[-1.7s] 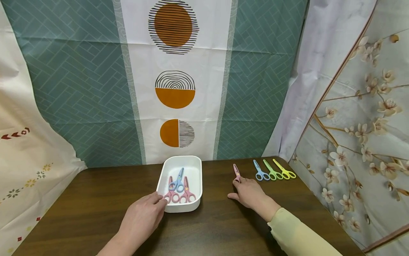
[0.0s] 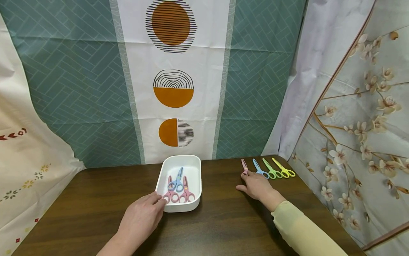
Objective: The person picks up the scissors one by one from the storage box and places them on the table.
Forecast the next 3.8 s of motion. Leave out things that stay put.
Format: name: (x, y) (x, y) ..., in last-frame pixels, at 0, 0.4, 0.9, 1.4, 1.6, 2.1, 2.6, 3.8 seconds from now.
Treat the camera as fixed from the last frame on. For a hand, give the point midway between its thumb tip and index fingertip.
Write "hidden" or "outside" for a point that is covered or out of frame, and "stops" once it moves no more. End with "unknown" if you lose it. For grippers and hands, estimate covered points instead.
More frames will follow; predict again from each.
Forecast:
right hand: (238, 182) (239, 183) (237, 179) (218, 178) (210, 179) (193, 182) (183, 191) (185, 199)

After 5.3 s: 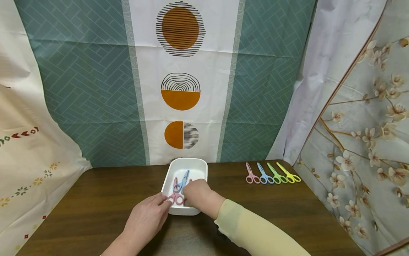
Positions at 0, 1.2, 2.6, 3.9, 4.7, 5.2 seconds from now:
pink scissors: (189, 192) (188, 187) (190, 186) (212, 180) (228, 195) (230, 199)
right hand: (187, 200) (189, 197) (189, 191) (214, 185) (231, 200) (233, 206)

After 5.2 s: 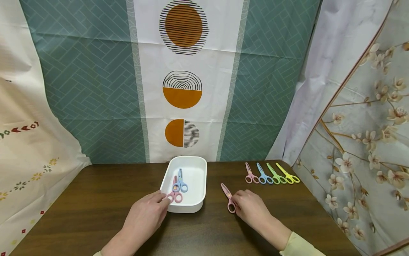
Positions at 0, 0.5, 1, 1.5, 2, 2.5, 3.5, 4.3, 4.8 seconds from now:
pink scissors: (230, 198) (230, 199) (230, 199) (231, 198) (230, 194) (230, 188) (233, 176) (235, 174) (236, 174)
right hand: (233, 206) (232, 209) (230, 216) (227, 218) (225, 212) (224, 204) (224, 187) (226, 185) (227, 185)

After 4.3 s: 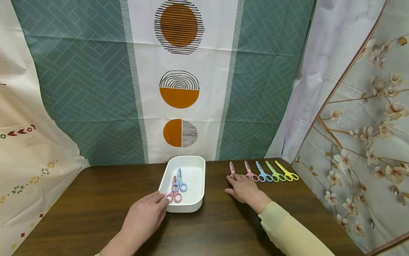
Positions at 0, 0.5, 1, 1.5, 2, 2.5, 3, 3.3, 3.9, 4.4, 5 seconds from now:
left hand: (163, 207) (163, 207) (163, 207) (163, 207) (163, 207) (163, 207) (164, 206) (167, 206) (175, 209) (177, 213) (177, 213)
right hand: (225, 184) (226, 184) (228, 185) (229, 185) (229, 185) (223, 180) (205, 175) (194, 181) (182, 187) (182, 188) (179, 191)

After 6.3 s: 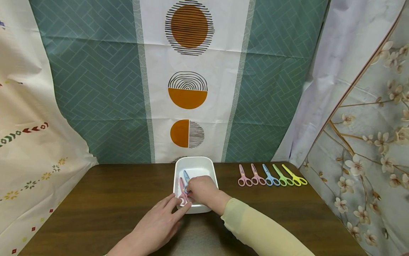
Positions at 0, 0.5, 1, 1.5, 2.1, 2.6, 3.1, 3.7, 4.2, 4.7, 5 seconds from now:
blue scissors: (188, 180) (187, 180) (187, 179) (189, 178) (197, 174) (207, 173) (223, 179) (238, 192) (241, 200) stops
right hand: (187, 196) (186, 194) (188, 189) (188, 186) (196, 181) (206, 180) (223, 189) (238, 202) (243, 213) (242, 220) (238, 219)

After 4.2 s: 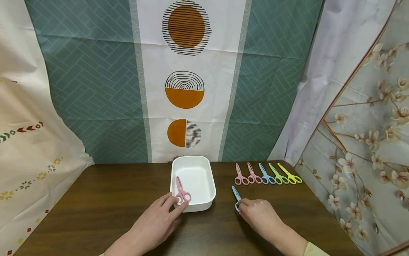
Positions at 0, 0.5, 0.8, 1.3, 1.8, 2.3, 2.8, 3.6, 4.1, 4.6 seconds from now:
blue scissors: (238, 198) (238, 199) (238, 199) (239, 200) (248, 202) (262, 203) (281, 202) (304, 200) (309, 199) (309, 199)
right hand: (239, 211) (239, 217) (235, 217) (234, 222) (243, 224) (256, 225) (274, 222) (296, 217) (302, 215) (304, 214)

